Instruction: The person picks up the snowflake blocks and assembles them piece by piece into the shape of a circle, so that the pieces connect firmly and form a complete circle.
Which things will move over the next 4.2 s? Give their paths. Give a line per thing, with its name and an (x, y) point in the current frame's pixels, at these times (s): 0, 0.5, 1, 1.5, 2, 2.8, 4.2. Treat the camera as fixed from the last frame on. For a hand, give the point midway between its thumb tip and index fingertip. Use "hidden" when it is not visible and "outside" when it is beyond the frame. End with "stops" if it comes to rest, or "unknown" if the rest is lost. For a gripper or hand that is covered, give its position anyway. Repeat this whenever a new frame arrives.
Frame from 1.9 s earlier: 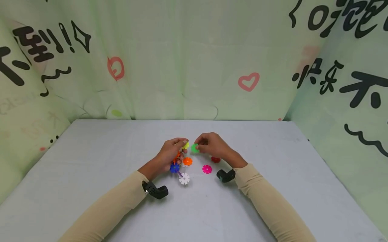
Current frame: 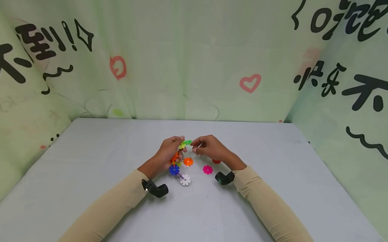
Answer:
orange snowflake block: (189, 161) (187, 162) (191, 160) (194, 155) (196, 146) (196, 143) (189, 143)
left hand: (190, 138) (189, 138) (188, 139) (186, 140) (193, 141) (196, 144) (194, 145)
right hand: (197, 148) (193, 159) (197, 157) (201, 152) (202, 144) (202, 140) (206, 144)

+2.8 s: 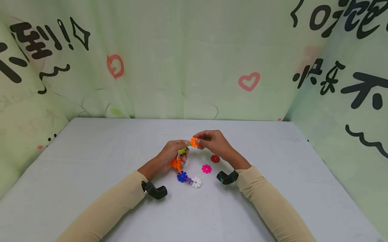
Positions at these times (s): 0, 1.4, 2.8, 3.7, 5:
multicolored snowflake block chain: (176, 165) (176, 166) (175, 173) stops
green snowflake block: (187, 147) hidden (181, 157) (182, 156) (184, 158)
orange snowflake block: (195, 143) (187, 143) (187, 150) (188, 152) (190, 154)
red snowflake block: (215, 159) (215, 159) (216, 158) (205, 150) (195, 150)
right hand: (201, 139) (205, 143) (220, 157) (211, 150) (202, 150)

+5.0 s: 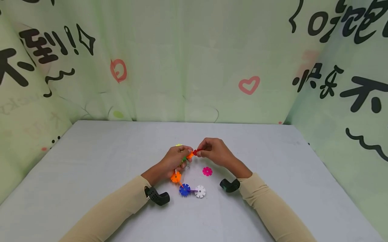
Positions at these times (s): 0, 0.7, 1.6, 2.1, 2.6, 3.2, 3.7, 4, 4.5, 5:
green snowflake block: (185, 160) (185, 160) (175, 160) (175, 160) (175, 160) (174, 161) (176, 161) (177, 162) hidden hidden
orange snowflake block: (191, 156) (190, 155) (179, 153) (180, 155) (180, 155) (179, 155) (180, 155) (181, 156) (181, 157) (184, 158)
red snowflake block: (196, 152) (194, 152) (186, 149) (186, 151) (186, 151) (184, 150) (185, 150) (186, 150) (186, 149) (188, 152)
white snowflake block: (186, 165) (186, 165) (186, 165) (184, 165) (185, 164) (190, 159) (193, 149) stops
left hand: (197, 150) (197, 147) (191, 143) (192, 145) (193, 148) (192, 147) (192, 149) (193, 150) (193, 149) (194, 153)
right hand: (203, 152) (202, 152) (194, 159) (190, 163) (192, 162) (196, 156) (200, 146) (199, 146) (198, 145) (196, 145)

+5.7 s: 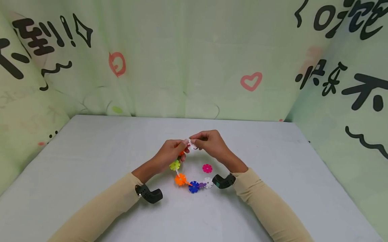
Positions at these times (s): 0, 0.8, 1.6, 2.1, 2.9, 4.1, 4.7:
multicolored snowflake block chain: (181, 179) (172, 176) (171, 179) (172, 182) (176, 186) stops
green snowflake block: (179, 159) (162, 159) hidden hidden hidden hidden (165, 168)
orange snowflake block: (182, 154) (165, 152) hidden hidden hidden hidden (170, 162)
white snowflake block: (192, 144) (172, 139) (171, 145) (175, 148) (180, 150) (179, 151) (177, 152)
yellow-green snowflake block: (177, 164) (177, 164) (177, 163) (183, 156) (189, 147) (183, 148) (183, 148)
left hand: (194, 146) (179, 137) (178, 139) (182, 142) (188, 144) stops
right hand: (196, 140) (187, 152) (182, 162) (188, 154) (196, 146) (192, 148) (196, 149)

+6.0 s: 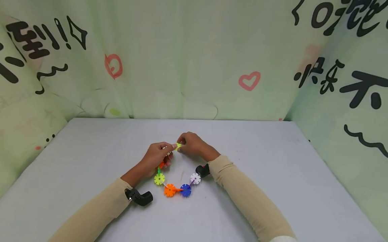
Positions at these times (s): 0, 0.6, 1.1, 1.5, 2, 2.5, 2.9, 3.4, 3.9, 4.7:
multicolored snowflake block chain: (170, 190) (171, 190) (175, 188) (176, 188) (178, 188) (181, 189) stops
green snowflake block: (159, 171) (160, 171) (163, 170) (164, 170) (167, 169) (167, 172) (167, 173) (165, 175) stops
white snowflake block: hidden hidden hidden hidden hidden hidden (171, 151) (172, 156) (173, 159) hidden
yellow-green snowflake block: (175, 147) (176, 147) (177, 146) (178, 146) (180, 145) (182, 149) (180, 149) (178, 153) stops
yellow-green snowflake block: (179, 145) (182, 145) (187, 145) (187, 144) (185, 144) (187, 147) (185, 149) (183, 151) (184, 155) (181, 152)
right hand: (184, 146) (190, 143) (194, 142) (194, 141) (192, 142) (194, 144) (202, 150) (208, 162) (210, 169) (210, 159)

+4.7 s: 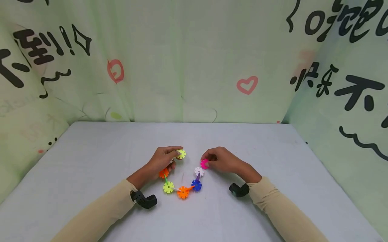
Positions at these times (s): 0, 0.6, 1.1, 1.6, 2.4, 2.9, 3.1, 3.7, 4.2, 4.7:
multicolored snowflake block chain: (183, 192) (187, 192) (191, 194) (194, 191) (194, 184) (192, 164) (193, 165) (196, 173) (196, 175) (195, 177)
green snowflake block: (166, 179) (169, 181) (174, 182) (175, 180) (175, 176) (173, 164) (174, 164) (178, 171) (179, 175) (176, 176)
orange snowflake block: (164, 173) (166, 174) (171, 175) (172, 174) (172, 170) (168, 160) (169, 160) (173, 167) (174, 170) (173, 171)
yellow-green snowflake block: (181, 154) (183, 155) (187, 156) (186, 153) (183, 146) (170, 134) (173, 134) (179, 142) (184, 145) (183, 146)
pink snowflake block: (205, 164) (197, 159) (194, 157) (191, 154) (189, 148) (177, 133) (179, 133) (186, 142) (190, 147) (188, 149)
left hand: (187, 150) (188, 152) (192, 151) (191, 148) (187, 143) (175, 131) (176, 131) (184, 137) (187, 141) (187, 142)
right hand: (210, 161) (204, 158) (203, 155) (200, 153) (200, 147) (208, 137) (207, 140) (203, 145) (200, 147) (198, 148)

